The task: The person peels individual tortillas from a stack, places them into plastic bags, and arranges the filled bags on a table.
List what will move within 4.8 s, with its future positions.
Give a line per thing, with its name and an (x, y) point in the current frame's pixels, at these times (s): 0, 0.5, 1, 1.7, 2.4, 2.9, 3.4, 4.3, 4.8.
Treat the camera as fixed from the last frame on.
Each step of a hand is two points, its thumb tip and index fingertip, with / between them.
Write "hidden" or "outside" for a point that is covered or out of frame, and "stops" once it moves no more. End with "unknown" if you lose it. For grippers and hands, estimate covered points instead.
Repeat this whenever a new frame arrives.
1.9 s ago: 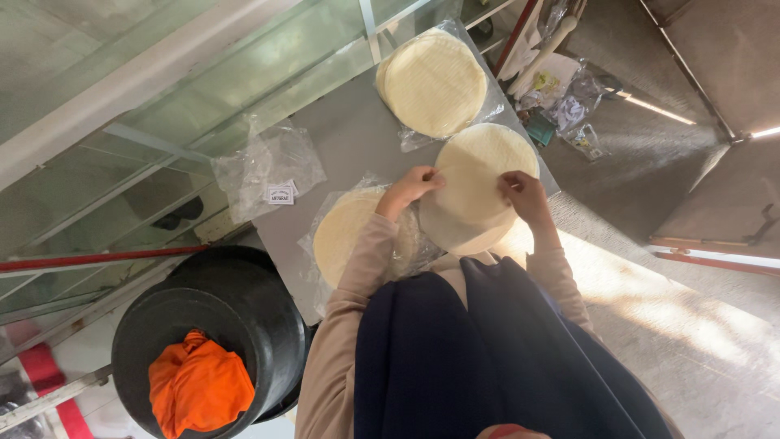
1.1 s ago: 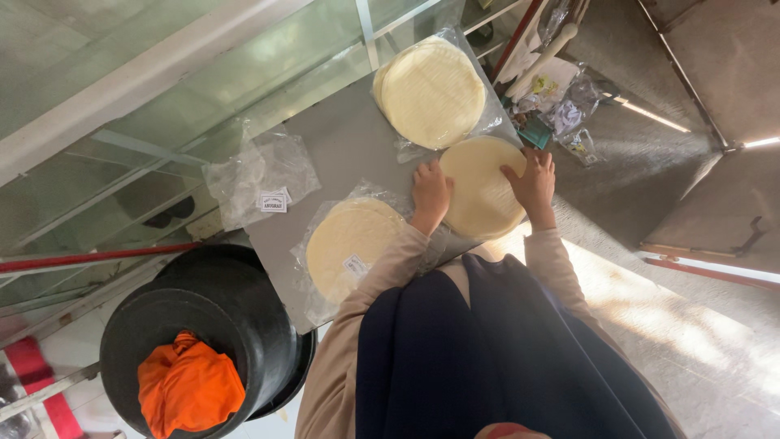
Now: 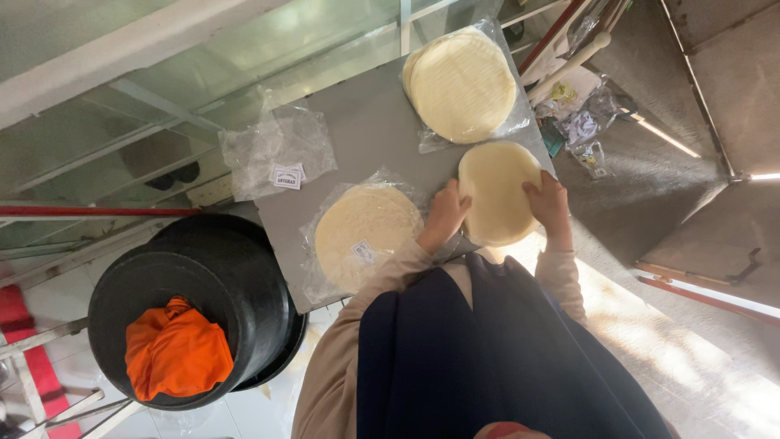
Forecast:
small stack of tortillas: (498, 193) (505, 187) (509, 184) (504, 186) (500, 186) (517, 206) (522, 243) (482, 178) (481, 180)
clear plastic bag: hidden hidden hidden (397, 226) (397, 182) (437, 194) (437, 182) (483, 152) (462, 173)
left hand: (470, 198)/(458, 189) (508, 195)/(500, 183) (522, 210)/(513, 194) (390, 168)/(389, 167) (431, 218)/(448, 201) (444, 202)/(438, 181) (459, 177)/(469, 154) (479, 231)/(487, 211) (472, 269)/(484, 263)
right hand: (526, 183)/(534, 178) (523, 182)/(533, 169) (509, 184)/(524, 190) (508, 188)/(520, 175) (505, 196)/(515, 179) (525, 217)/(534, 198) (538, 253)/(545, 230) (512, 192)/(510, 175) (489, 180)/(499, 168)

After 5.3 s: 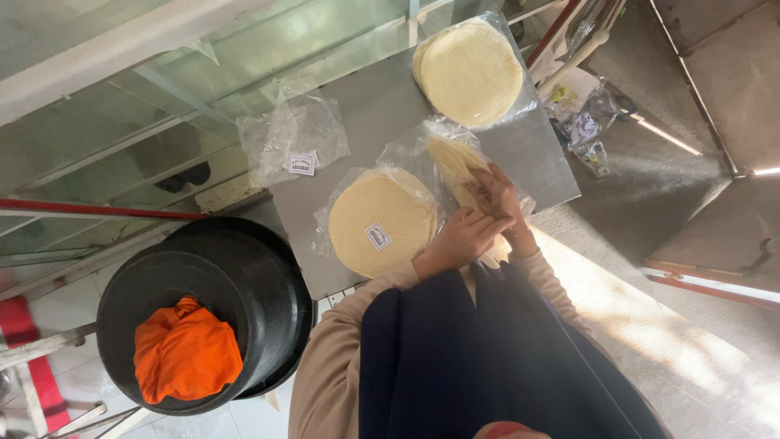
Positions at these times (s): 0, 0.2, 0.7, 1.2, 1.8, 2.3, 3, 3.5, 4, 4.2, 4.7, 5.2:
small stack of tortillas: (464, 180) (452, 178) (442, 193) (424, 197) (396, 200) (392, 202) (400, 217) (421, 170) (419, 169) (427, 163) (421, 170) (412, 166)
clear plastic bag: (453, 178) (454, 174) (439, 200) (436, 199) (418, 194) (410, 200) (386, 187) (413, 148) (422, 162) (429, 163) (422, 157) (414, 153)
left hand: (498, 236)/(511, 217) (511, 244)/(526, 231) (391, 159)/(394, 166) (398, 166)/(410, 163) (360, 144)/(361, 141) (359, 152)/(358, 159) (347, 130)/(343, 122) (462, 204)/(455, 176) (486, 237)/(485, 210) (468, 232)/(467, 194) (407, 208)/(397, 188) (399, 213)/(383, 196)
right hand: (469, 185)/(471, 170) (472, 196)/(464, 177) (458, 205)/(453, 191) (450, 209)/(443, 193) (446, 213)/(435, 202) (439, 215)/(425, 206) (430, 224)/(417, 210) (428, 189)/(427, 167) (423, 165)/(425, 148) (428, 159)/(432, 148) (422, 163)/(422, 148) (429, 150)/(423, 143)

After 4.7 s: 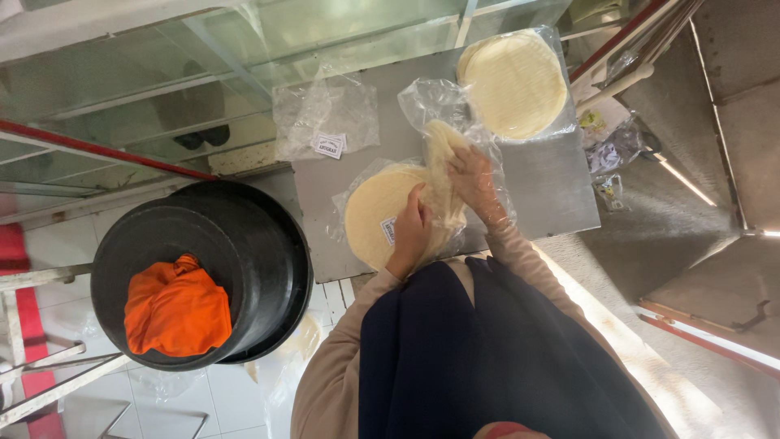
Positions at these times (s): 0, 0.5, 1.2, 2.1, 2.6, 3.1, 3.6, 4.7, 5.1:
small stack of tortillas: (446, 171) (439, 165) (453, 165) (433, 150) (446, 168) (440, 146) (409, 165) (425, 168) (423, 169)
clear plastic bag: (451, 159) (443, 153) (453, 158) (434, 152) (455, 169) (443, 129) (425, 185) (435, 187) (434, 185)
left hand: (427, 206)/(421, 184) (417, 209)/(405, 190) (422, 219)/(408, 200) (423, 220)/(407, 195) (410, 172)/(407, 161) (385, 98)/(379, 91) (398, 259)/(396, 252) (477, 280)/(485, 277) (476, 283)/(484, 280)
right hand: (449, 164)/(451, 150) (458, 152)/(454, 145) (433, 218)/(425, 189) (420, 209)/(416, 190) (506, 183)/(501, 177) (519, 117)/(509, 110) (476, 237)/(465, 221) (438, 182)/(422, 161) (452, 202)/(442, 187)

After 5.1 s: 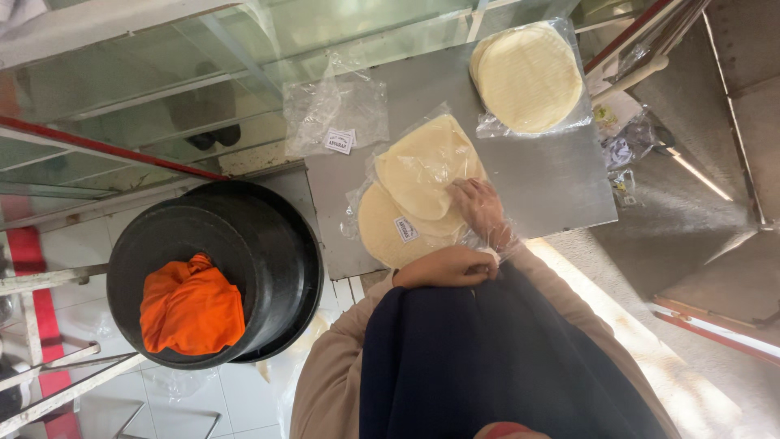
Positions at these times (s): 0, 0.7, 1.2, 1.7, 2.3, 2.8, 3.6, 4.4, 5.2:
small stack of tortillas: (429, 166) (429, 167) (436, 177) (439, 180) (436, 180) (437, 175) (447, 182) (440, 162) (433, 158)
clear plastic bag: (440, 182) (443, 184) (444, 190) (446, 190) (443, 190) (445, 183) (455, 190) (447, 174) (443, 178)
left hand: (483, 279)/(491, 277) (483, 274)/(490, 272) (459, 218)/(459, 206) (399, 156)/(387, 158) (394, 152)/(391, 147) (399, 134)/(395, 135) (425, 158)/(418, 136) (453, 250)/(459, 225) (411, 203)/(392, 197)
right hand: (458, 199)/(448, 184) (465, 204)/(449, 191) (461, 231)/(457, 210) (458, 224)/(445, 204) (419, 187)/(417, 160) (410, 167)/(410, 139) (455, 168)/(468, 142) (461, 191)/(462, 164) (515, 165)/(513, 178)

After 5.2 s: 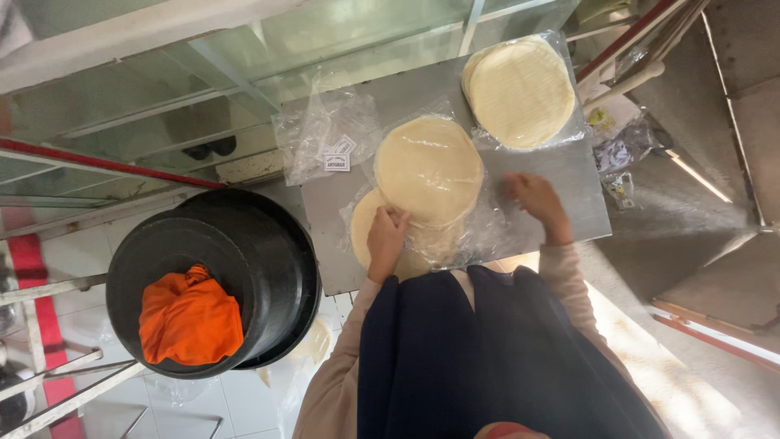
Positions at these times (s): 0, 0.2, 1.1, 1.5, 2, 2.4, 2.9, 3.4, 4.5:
small stack of tortillas: (428, 169) (427, 174) (438, 168) (426, 154) (423, 153) (410, 179) (409, 177) (438, 184) (438, 187)
clear plastic bag: (439, 189) (437, 193) (442, 184) (431, 165) (428, 164) (411, 201) (416, 183) (426, 184) (424, 193)
left hand: (407, 215)/(388, 209) (406, 215)/(386, 212) (375, 171)/(363, 161) (360, 163)/(358, 156) (359, 157)/(358, 154) (375, 239)/(372, 226) (432, 192)/(434, 175) (369, 159)/(371, 156) (376, 192)/(377, 194)
right hand: (509, 176)/(508, 189) (479, 191)/(484, 195) (515, 148)/(509, 150) (497, 150)/(501, 140) (491, 147)/(495, 136) (471, 230)/(465, 228) (476, 182)/(468, 170) (477, 186)/(471, 173) (478, 178)/(485, 157)

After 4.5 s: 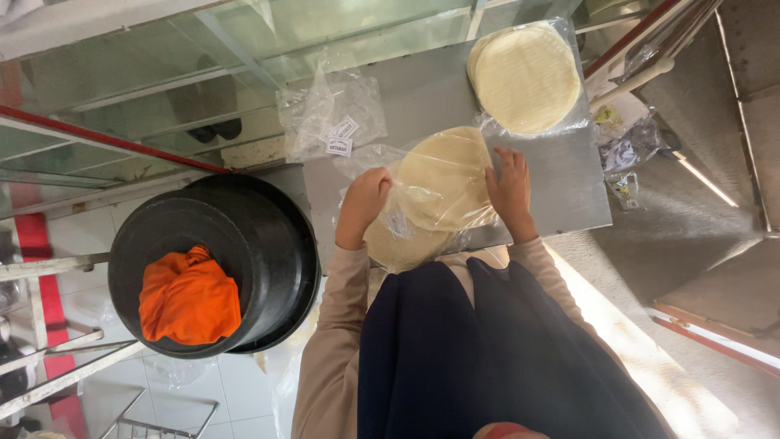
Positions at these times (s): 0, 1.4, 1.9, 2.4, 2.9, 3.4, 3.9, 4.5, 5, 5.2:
small stack of tortillas: (446, 179) (451, 182) (453, 181) (453, 181) (433, 180) (417, 182) (416, 184) stops
clear plastic bag: (431, 184) (437, 182) (438, 182) (437, 184) (415, 185) (397, 187) (401, 187) (406, 188) stops
left hand: (383, 182)/(384, 183) (421, 183)/(407, 174) (429, 177)/(419, 166) (434, 178)/(423, 172) (390, 165)/(397, 164) (387, 176)/(390, 173) (388, 194)/(382, 179) (390, 204)/(376, 169) (405, 210)/(394, 195) (433, 217)/(432, 206)
right hand: (487, 171)/(496, 150) (492, 169)/(492, 168) (491, 171)/(492, 171) (490, 170)/(491, 171) (483, 169)/(485, 170) (467, 179)/(468, 187) (474, 177)/(474, 180) (481, 173)/(482, 177) (476, 179)/(479, 178) (476, 178)/(479, 177)

